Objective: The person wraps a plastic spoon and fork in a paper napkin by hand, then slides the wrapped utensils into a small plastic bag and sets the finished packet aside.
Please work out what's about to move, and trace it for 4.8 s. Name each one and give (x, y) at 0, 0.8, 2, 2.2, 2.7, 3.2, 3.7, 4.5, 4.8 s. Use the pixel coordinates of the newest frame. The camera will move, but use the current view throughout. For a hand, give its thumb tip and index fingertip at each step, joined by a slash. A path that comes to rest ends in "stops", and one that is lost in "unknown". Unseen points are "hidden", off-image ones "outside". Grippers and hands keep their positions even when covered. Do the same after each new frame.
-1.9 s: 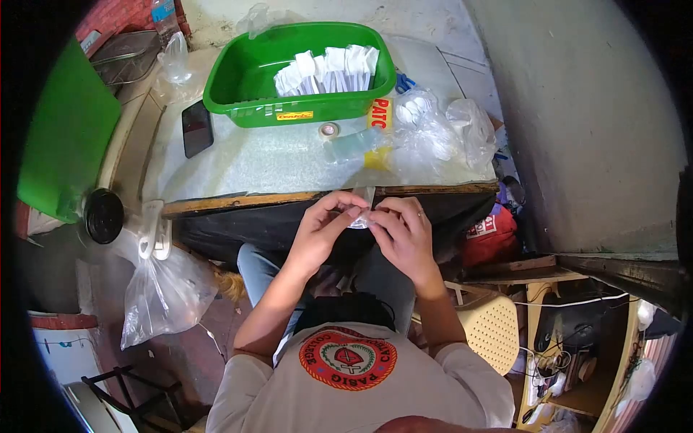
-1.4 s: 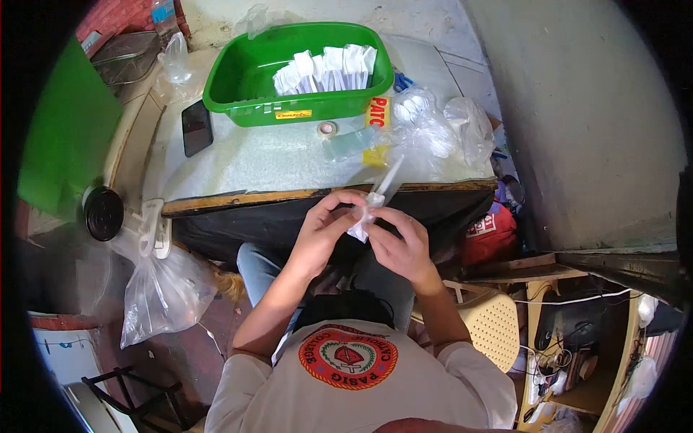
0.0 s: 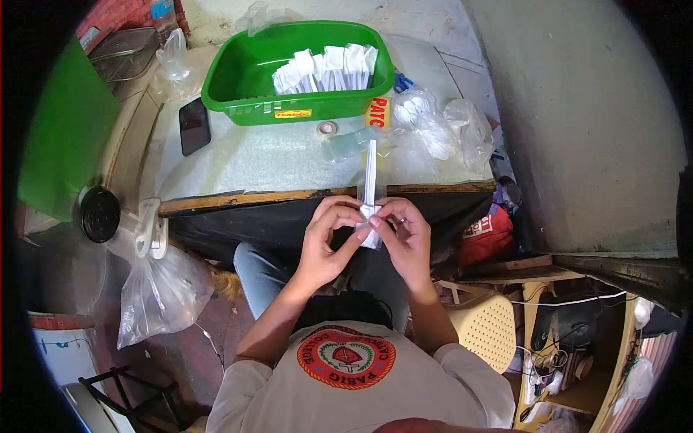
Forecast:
napkin-wrapped utensils in clear plastic sleeve: (370, 197) (371, 201) (307, 209) (288, 222) (287, 230) (297, 230) (309, 228) (322, 201) (340, 208)
left hand: (364, 233)/(362, 220) (352, 216)/(341, 194) (288, 243)/(294, 232) (273, 254)/(278, 244) (272, 261)/(276, 251) (280, 261)/(286, 251) (291, 257)/(297, 247) (312, 213)/(317, 196) (328, 218)/(334, 203)
right hand: (373, 222)/(381, 212) (371, 221)/(377, 213) (336, 132)/(340, 130) (299, 114)/(298, 119) (294, 103)/(296, 107) (298, 94)/(303, 97) (296, 83)/(303, 88) (330, 179)/(340, 179) (352, 202)/(356, 198)

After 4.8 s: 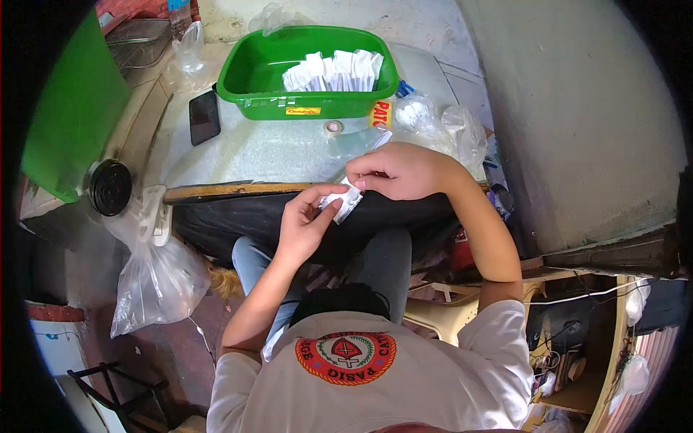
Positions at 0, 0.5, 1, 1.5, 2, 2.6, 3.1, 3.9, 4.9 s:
napkin-wrapped utensils in clear plastic sleeve: (350, 194) (350, 192) (348, 191) (345, 190) (350, 196) (356, 190) (349, 221) (337, 220) (333, 215)
left hand: (338, 204)/(344, 190) (341, 202)/(346, 186) (340, 202)/(343, 183) (339, 202)/(342, 182) (342, 207)/(343, 187) (336, 212)/(346, 203) (328, 243)/(342, 211) (325, 212)/(324, 204) (316, 208)/(316, 207)
right hand: (362, 187)/(366, 185) (364, 180)/(365, 180) (362, 184)/(366, 178) (358, 189)/(370, 179) (360, 197)/(377, 185) (371, 180)/(384, 160) (369, 226)/(365, 218) (362, 250)/(360, 243) (363, 233)/(368, 222)

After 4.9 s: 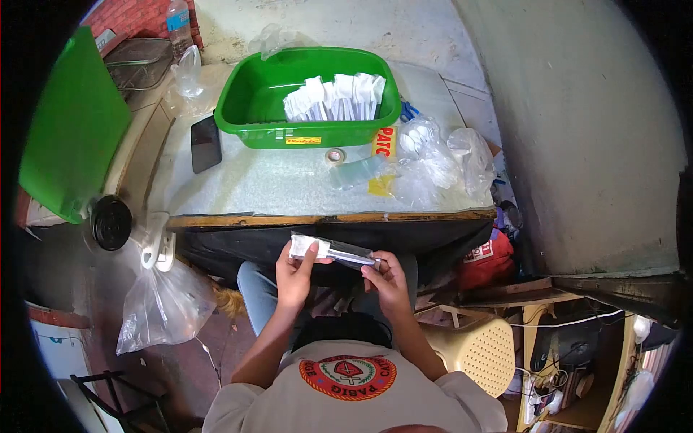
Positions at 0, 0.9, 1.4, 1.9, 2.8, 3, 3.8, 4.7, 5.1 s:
napkin-wrapped utensils in clear plastic sleeve: (334, 251) (332, 249) (342, 281) (353, 249) (371, 247) (374, 248) (344, 66) hidden hidden
left hand: (315, 245)/(316, 243) (314, 241)/(317, 238) (340, 283)/(334, 265) (343, 278)/(347, 272) (336, 275)/(340, 262) (339, 282)/(344, 268) (305, 299)/(307, 289) (310, 293)/(312, 285) (302, 298)/(303, 291)
right hand: (365, 269)/(370, 256) (370, 266)/(382, 255) (339, 281)/(332, 261) (372, 234)/(377, 224) (401, 234)/(409, 228) (404, 233)/(413, 228) (349, 44)/(359, 35) (397, 118)/(403, 113) (392, 117)/(399, 111)

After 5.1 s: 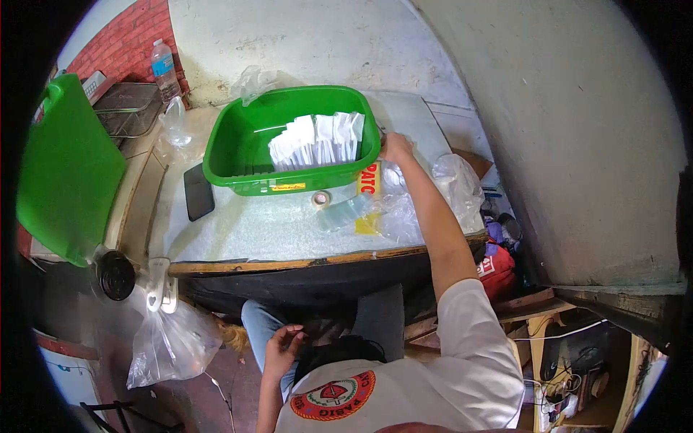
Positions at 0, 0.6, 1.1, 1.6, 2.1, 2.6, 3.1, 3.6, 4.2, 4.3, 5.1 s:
white paper napkin: hidden hidden hidden hidden hidden (380, 171) (377, 168) (378, 170) (383, 172) (379, 175) (374, 185)
left hand: (300, 336)/(301, 329) (302, 339)/(302, 332) (302, 339)/(302, 331) (304, 339)/(304, 333) (305, 340)/(305, 333) (306, 340)/(306, 333) (307, 342)/(307, 334) (306, 341)/(307, 334) (308, 342)/(308, 334) (309, 342)/(310, 334) (319, 331)/(321, 325)
right hand: (375, 151)/(383, 144) (376, 153)/(378, 147) (377, 145)/(378, 141) (379, 146)/(379, 143) (387, 149)/(387, 150) (378, 186)/(380, 171) (377, 164)/(380, 161) (378, 165)/(382, 159) (386, 156)/(388, 152) (384, 161)/(385, 158) (419, 143)/(420, 135)

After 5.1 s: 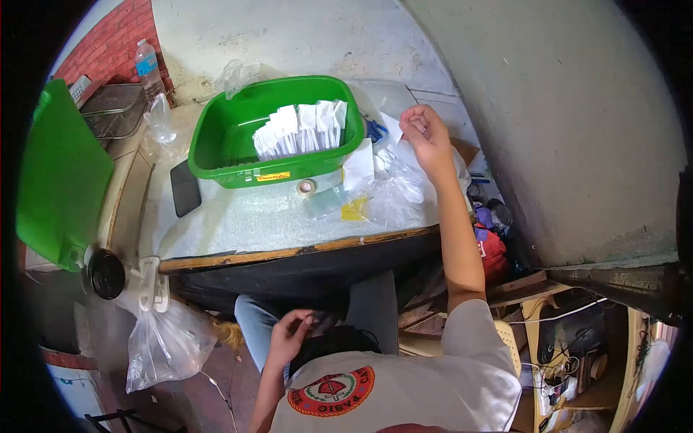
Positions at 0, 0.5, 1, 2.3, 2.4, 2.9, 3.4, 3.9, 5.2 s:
white paper napkin: (392, 128) (432, 252) (409, 295) (354, 331) (354, 331) (340, 330) (343, 329) (342, 312) (322, 311)
left hand: (310, 321)/(313, 314) (387, 266)/(377, 205) (378, 286)/(409, 283) (324, 299)/(338, 279) (324, 297)/(336, 278) (335, 295)/(343, 278) (336, 298)/(335, 296) (338, 293)/(330, 287) (310, 297)/(308, 293)
right hand: (401, 125)/(402, 117) (433, 200)/(426, 188) (437, 258)/(437, 248) (342, 285)/(334, 272) (336, 286)/(328, 274) (343, 284)/(339, 281) (354, 282)/(345, 277) (342, 284)/(345, 263) (361, 158)/(362, 141)

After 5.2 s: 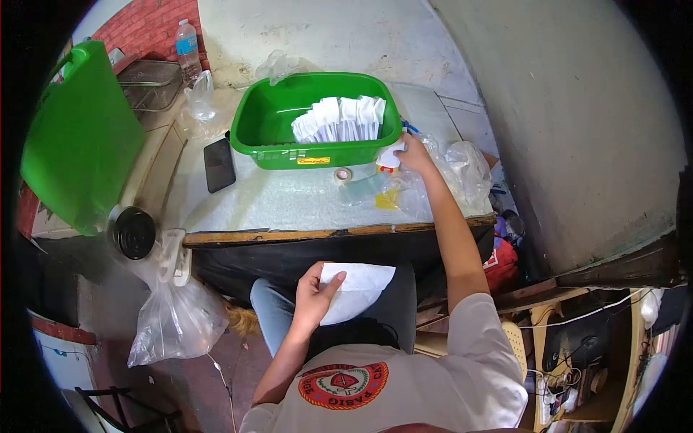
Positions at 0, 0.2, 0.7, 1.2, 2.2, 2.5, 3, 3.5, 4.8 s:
white paper napkin: (354, 290) (357, 295) (375, 288) (358, 289) (372, 291) (370, 275) (367, 280) (376, 272) (372, 289)
left hand: (344, 275)/(342, 271) (345, 278)/(343, 276) (366, 271)/(363, 267) (345, 277)/(343, 270) (368, 272)/(362, 256) (353, 264)/(353, 255) (351, 263)/(366, 255) (370, 261)/(366, 234) (361, 261)/(365, 250)
right hand: (394, 154)/(396, 138) (398, 153)/(404, 132) (408, 160)/(410, 152) (396, 131)/(394, 125) (377, 263)/(377, 253) (383, 247)/(387, 242) (377, 287)/(376, 277) (377, 266)/(383, 245) (372, 274)/(381, 267)

